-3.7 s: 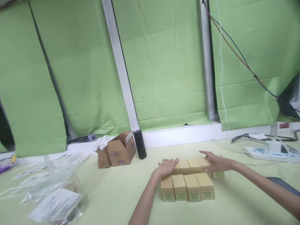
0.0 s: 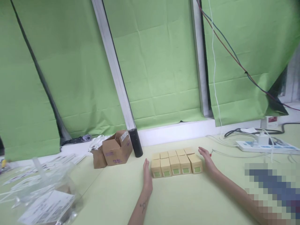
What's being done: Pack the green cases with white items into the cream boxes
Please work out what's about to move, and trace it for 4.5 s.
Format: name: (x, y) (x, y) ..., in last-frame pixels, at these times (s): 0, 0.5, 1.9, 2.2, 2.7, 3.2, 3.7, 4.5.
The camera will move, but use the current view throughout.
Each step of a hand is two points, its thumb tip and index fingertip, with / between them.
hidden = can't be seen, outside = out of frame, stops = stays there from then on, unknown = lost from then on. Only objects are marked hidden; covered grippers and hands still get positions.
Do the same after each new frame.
cream box with green label: (195, 163) (195, 188) (168, 180) (174, 183) (164, 177) (136, 185) stops
cream box with green label: (185, 164) (185, 164) (185, 164) (185, 164) (185, 164) (186, 162) (179, 190) (158, 176)
left hand: (148, 161)/(148, 158) (190, 208)/(177, 176) (170, 184)/(162, 175) (172, 181)/(175, 184) (160, 173)/(165, 174) (136, 169)/(123, 164) (175, 202)/(176, 181) (164, 179)/(156, 170)
right hand: (200, 150)/(195, 147) (206, 194)/(192, 179) (199, 180)/(198, 184) (193, 197)/(184, 187) (189, 192)/(180, 192) (193, 169)/(182, 155) (187, 206)/(188, 205) (194, 194)/(191, 197)

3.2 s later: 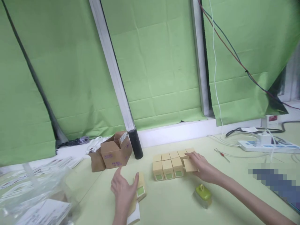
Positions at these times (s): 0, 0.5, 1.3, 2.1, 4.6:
cream box with green label: (190, 164) (184, 195) (161, 180) (146, 179) (111, 203)
cream box with green label: (178, 167) (178, 167) (178, 167) (168, 170) (137, 174)
cream box with green label: (168, 169) (168, 169) (168, 169) (168, 169) (157, 174)
left hand: (137, 173)/(123, 167) (180, 208)/(180, 185) (168, 183)/(158, 174) (147, 173)/(139, 172) (139, 168)/(129, 169)
right hand: (197, 171)/(186, 157) (194, 213)/(195, 212) (200, 200)/(197, 203) (175, 183)/(165, 170) (162, 177)/(155, 174)

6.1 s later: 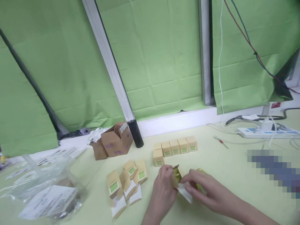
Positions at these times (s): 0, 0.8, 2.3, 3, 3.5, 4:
cream box with green label: (177, 177) (165, 168) (134, 162) (131, 160) stops
cream box with green label: (158, 157) (158, 157) (155, 157) (174, 172) (183, 177) (172, 169)
green-lidded clear case: hidden hidden hidden hidden (182, 177) (213, 169)
left hand: (171, 185)/(177, 172) (170, 168)/(159, 164) (133, 155)/(125, 156) (175, 182)/(170, 158) (175, 183)/(183, 179) (170, 175)/(163, 161)
right hand: (189, 190)/(183, 187) (211, 167)/(205, 160) (158, 161)/(150, 161) (177, 175)/(169, 165) (190, 183)/(185, 185) (219, 162)/(217, 165)

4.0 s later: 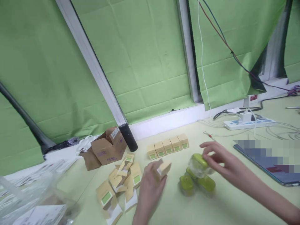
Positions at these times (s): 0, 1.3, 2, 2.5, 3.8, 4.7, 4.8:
cream box with green label: (162, 170) (124, 173) (120, 184) stops
cream box with green label: (183, 141) (183, 143) (170, 174) (168, 171) (122, 167) (112, 180) (112, 180)
cream box with green label: (176, 144) (176, 144) (176, 144) (176, 144) (175, 146) (172, 169) (172, 169)
green-lidded clear case: (199, 165) (222, 181) stops
green-lidded clear case: hidden hidden hidden (172, 166) (184, 185) stops
left hand: (163, 176)/(155, 163) (127, 162)/(114, 157) (164, 180)/(169, 166) (164, 180)/(164, 160) (122, 158)/(105, 160) (164, 178)/(171, 162) (165, 178)/(171, 161)
right hand: (205, 157)/(204, 160) (180, 138)/(179, 135) (179, 174)/(178, 175) (184, 154)/(185, 158) (169, 142)/(168, 138) (175, 163)/(173, 165) (176, 163)/(173, 166)

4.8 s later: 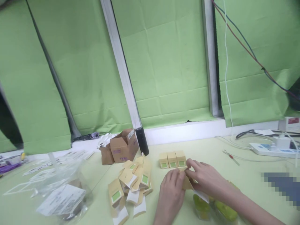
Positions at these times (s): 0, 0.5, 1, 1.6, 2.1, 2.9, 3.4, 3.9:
cream box with green label: (187, 181) (168, 166) (155, 160) hidden hidden hidden hidden hidden
cream box with green label: (181, 159) (181, 159) (175, 161) (185, 163) (189, 188) (164, 162) (137, 153) (136, 158)
cream box with green label: (172, 160) (172, 160) (172, 160) (172, 160) (172, 160) (172, 160) (172, 162) (178, 165)
green-lidded clear case: hidden (201, 177) (194, 189) stops
left hand: (179, 189)/(187, 172) (171, 169)/(163, 165) (155, 155)/(151, 154) (174, 175)/(165, 153) (178, 194)/(185, 183) (168, 161)/(165, 159) (136, 146)/(132, 146) (171, 177)/(160, 150)
right hand: (192, 175)/(189, 178) (204, 172)/(199, 174) (173, 162)/(166, 157) (188, 170)/(187, 158) (190, 184)/(187, 185) (182, 170)/(168, 169) (163, 155)/(161, 148) (181, 172)/(180, 161)

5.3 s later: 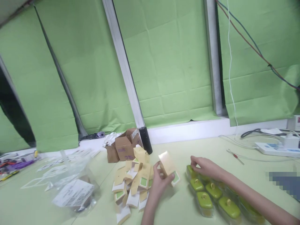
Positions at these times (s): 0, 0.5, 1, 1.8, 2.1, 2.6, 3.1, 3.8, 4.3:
cream box with green label: (168, 167) (146, 153) (142, 157) (135, 163) stops
cream box with green label: hidden hidden (168, 160) (192, 189) (170, 176) (172, 169) (165, 152) (170, 156) (170, 156)
green-lidded clear case: (196, 186) (196, 186) (196, 186) (196, 186) (196, 186) (196, 186) (196, 186) (197, 184) (174, 180)
green-lidded clear case: hidden hidden hidden hidden (193, 158) (198, 163) (204, 168) stops
left hand: (172, 174)/(161, 163) (152, 153)/(152, 151) unknown
right hand: (194, 165)/(193, 167) (165, 160)/(157, 159) (164, 155)/(164, 151) (190, 183)/(189, 187) (197, 152)/(197, 158) (192, 173)/(178, 166) (201, 173)/(197, 169) (211, 203)/(209, 199) (174, 171)/(176, 174)

